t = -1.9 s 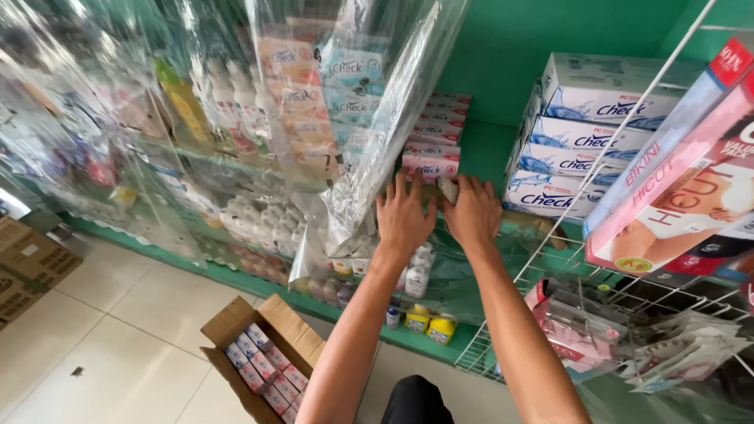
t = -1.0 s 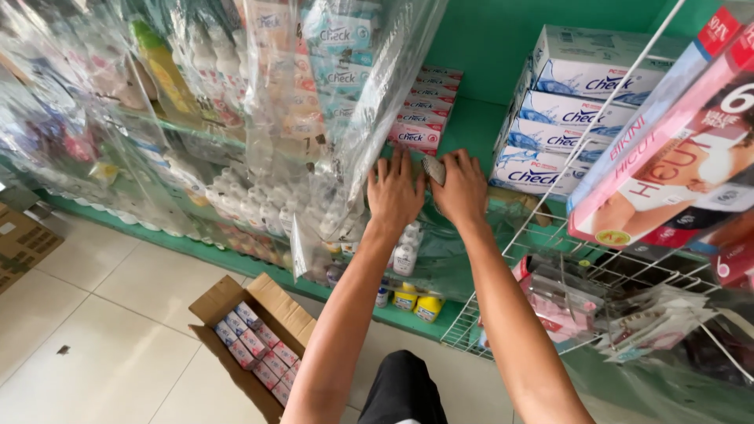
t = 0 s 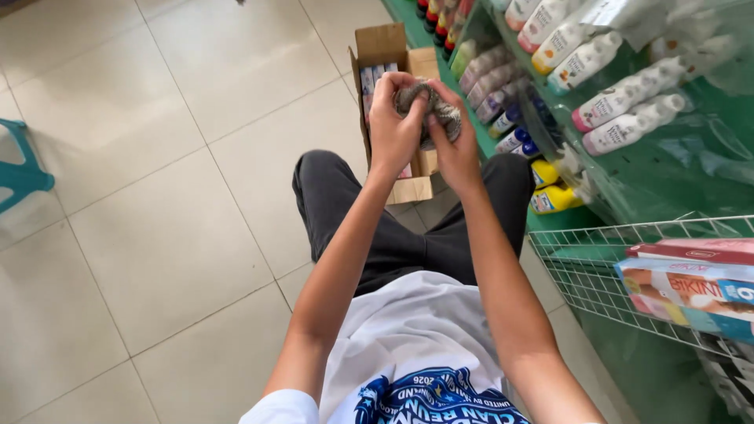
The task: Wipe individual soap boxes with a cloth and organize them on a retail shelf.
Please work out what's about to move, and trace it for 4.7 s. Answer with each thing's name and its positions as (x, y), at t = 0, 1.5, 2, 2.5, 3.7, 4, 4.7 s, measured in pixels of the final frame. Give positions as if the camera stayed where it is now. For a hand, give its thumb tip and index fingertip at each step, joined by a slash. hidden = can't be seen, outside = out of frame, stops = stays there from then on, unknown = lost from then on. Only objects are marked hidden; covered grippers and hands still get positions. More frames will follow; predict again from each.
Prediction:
gray cleaning cloth: (431, 108) (432, 226) (424, 229) (407, 295) (365, 263) (362, 279) (334, 311)
pink and white Check soap box: hidden (427, 190) (418, 193) (379, 248) (367, 301) (346, 293) (340, 277)
left hand: (421, 98)/(414, 86) (457, 282)/(443, 267) (443, 272)/(428, 259) (391, 265)/(374, 227) (345, 292)/(348, 253) (327, 292)/(329, 251) (311, 302)/(317, 256)
right hand: (428, 120)/(431, 85) (422, 209)/(444, 191) (414, 212)/(422, 211) (395, 273)/(395, 260) (365, 278)/(374, 262) (363, 292)/(364, 272) (346, 328)/(335, 310)

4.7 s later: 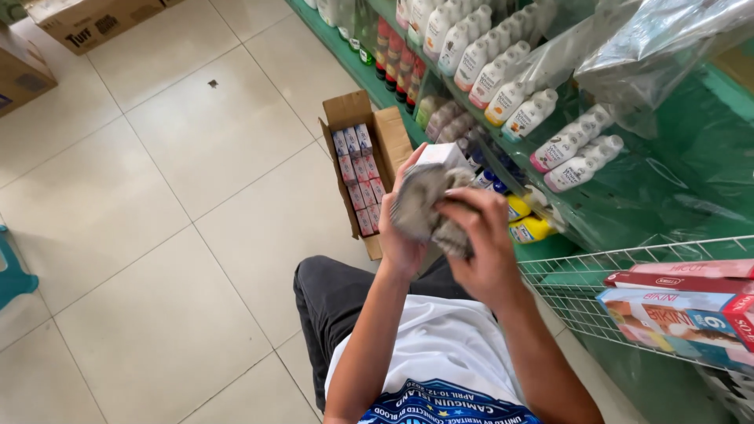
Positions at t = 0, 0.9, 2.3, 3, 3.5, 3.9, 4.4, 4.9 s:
gray cleaning cloth: (429, 206) (439, 198) (426, 230) (418, 213) (471, 171) (432, 197) (469, 188) (453, 203)
pink and white Check soap box: (438, 174) (417, 196) (451, 194) (449, 183) (435, 209) (441, 192) (435, 206) (426, 193)
left hand: (399, 190)/(416, 144) (395, 198)/(411, 152) (412, 201)/(438, 163) (402, 197)/(422, 185) (412, 202)/(437, 153) (408, 182)/(434, 164) (413, 191)/(440, 177) (402, 174)/(428, 156)
right hand: (434, 229)/(433, 203) (442, 215)/(429, 190) (427, 243)/(404, 242) (428, 228)/(404, 223) (475, 192)/(454, 165) (445, 231)/(417, 206) (472, 232)/(459, 184) (440, 262)/(436, 205)

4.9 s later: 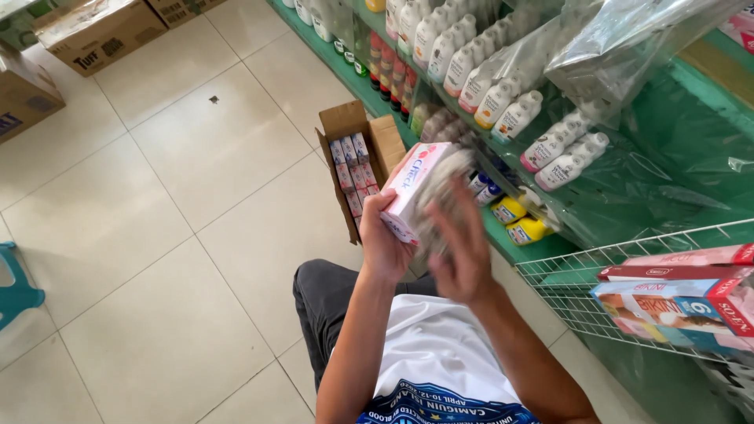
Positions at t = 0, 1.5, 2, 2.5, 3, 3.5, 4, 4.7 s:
gray cleaning cloth: (441, 200) (400, 237) (448, 183) (412, 231) (455, 196) (411, 233) (440, 167) (438, 179)
left hand: (390, 173)/(415, 156) (360, 188)/(376, 181) (362, 191)/(385, 179) (366, 188)/(386, 181) (370, 189)/(395, 181) (368, 183)/(388, 179) (378, 200)/(402, 151) (392, 201)/(415, 155)
right hand: (430, 258)/(424, 203) (405, 274)/(385, 259) (448, 221)/(437, 192) (429, 268)/(400, 257) (460, 230)/(442, 212) (424, 264)/(395, 254) (444, 197)/(431, 153) (441, 214)/(424, 175)

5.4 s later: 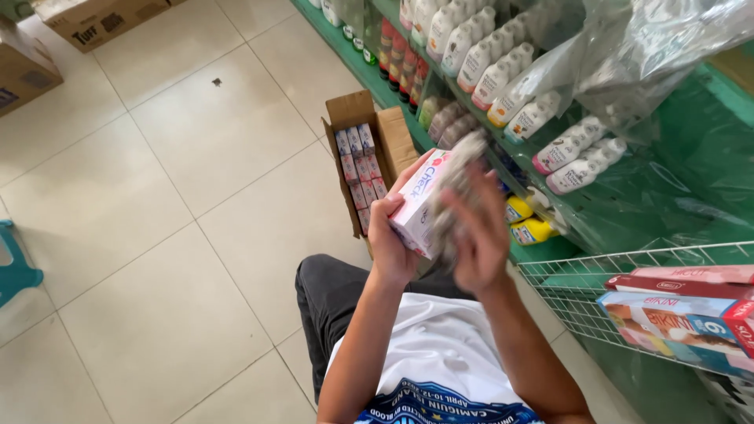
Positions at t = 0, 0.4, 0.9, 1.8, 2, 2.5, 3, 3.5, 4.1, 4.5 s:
gray cleaning cloth: (455, 188) (470, 186) (414, 240) (470, 184) (406, 253) (469, 194) (415, 237) (459, 200) (417, 228) (458, 187)
pink and white Check soap box: (423, 200) (430, 203) (435, 187) (426, 204) (428, 192) (420, 200) (413, 191) (413, 192) (433, 186) (429, 207)
left hand: (399, 202)/(427, 149) (402, 202)/(433, 150) (394, 201)/(424, 152) (396, 205)/(428, 152) (385, 200)/(416, 151) (384, 201)/(416, 148) (363, 196)/(376, 189) (378, 189)/(398, 182) (391, 203)/(420, 151) (414, 210)/(436, 154)
right hand: (459, 230)/(439, 191) (474, 216)/(458, 174) (425, 270)/(398, 243) (473, 215)/(459, 173) (413, 285)/(388, 265) (468, 230)/(456, 192) (418, 279)/(401, 251) (459, 234)/(445, 199) (429, 258)/(406, 223) (463, 217)/(441, 177)

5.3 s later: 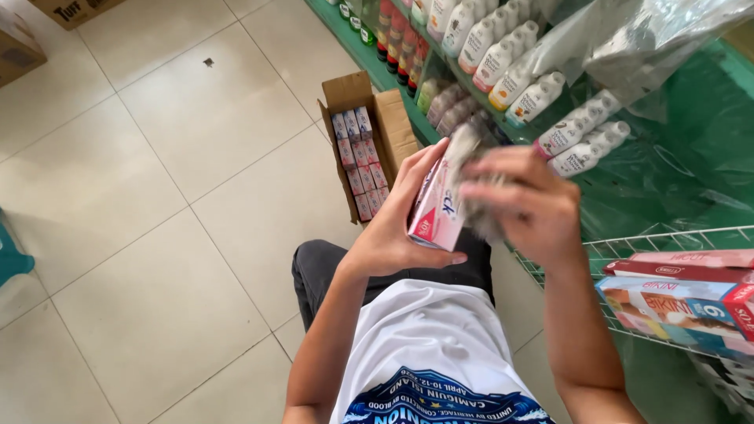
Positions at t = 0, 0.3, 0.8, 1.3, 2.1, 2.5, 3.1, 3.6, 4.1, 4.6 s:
gray cleaning cloth: (474, 183) (448, 226) (476, 184) (438, 225) (444, 251) (424, 251) (466, 183) (441, 247) (474, 181) (436, 235)
pink and white Check soap box: (437, 205) (438, 187) (442, 214) (454, 191) (447, 192) (446, 193) (444, 224) (451, 193) (447, 226) (455, 186)
left hand: (468, 269)/(448, 143) (462, 262)/(430, 136) (469, 274)/(448, 150) (462, 270)/(447, 152) (459, 266)/(442, 149) (457, 262)/(443, 149) (465, 277)/(455, 165) (461, 268)/(444, 155) (467, 283)/(455, 161) (463, 268)/(443, 149)
right hand: (472, 191)/(460, 191) (447, 250)/(436, 255) (468, 202)/(465, 171) (435, 240)/(428, 221) (441, 270)/(437, 254) (417, 275)/(413, 264) (455, 198)/(456, 170) (432, 260)/(426, 243) (459, 195)/(463, 162) (432, 259)/(425, 232)

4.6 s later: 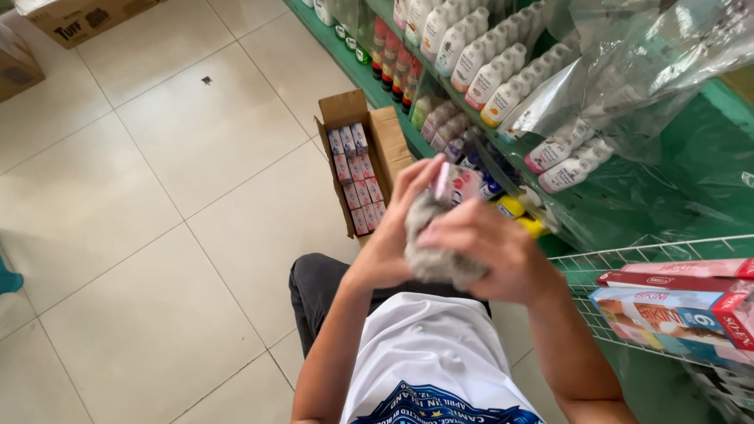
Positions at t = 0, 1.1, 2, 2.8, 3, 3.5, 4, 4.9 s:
gray cleaning cloth: (436, 241) (441, 252) (454, 257) (435, 249) (473, 208) (413, 250) (461, 239) (473, 214)
pink and white Check soap box: (455, 194) (433, 201) (434, 213) (439, 193) (423, 208) (449, 198) (434, 193) (426, 221)
left hand: (462, 274)/(443, 159) (449, 275)/(428, 153) (442, 292)/(433, 160) (401, 208)/(424, 139) (395, 213)/(420, 142) (397, 220)/(441, 153) (397, 202)/(411, 141) (419, 199)/(440, 164)
right hand: (432, 264)/(425, 238) (428, 275)/(426, 263) (448, 299)/(447, 259) (429, 274)/(425, 242) (459, 214)/(470, 186) (402, 265)/(401, 248) (446, 261)/(461, 234) (458, 221)/(464, 200)

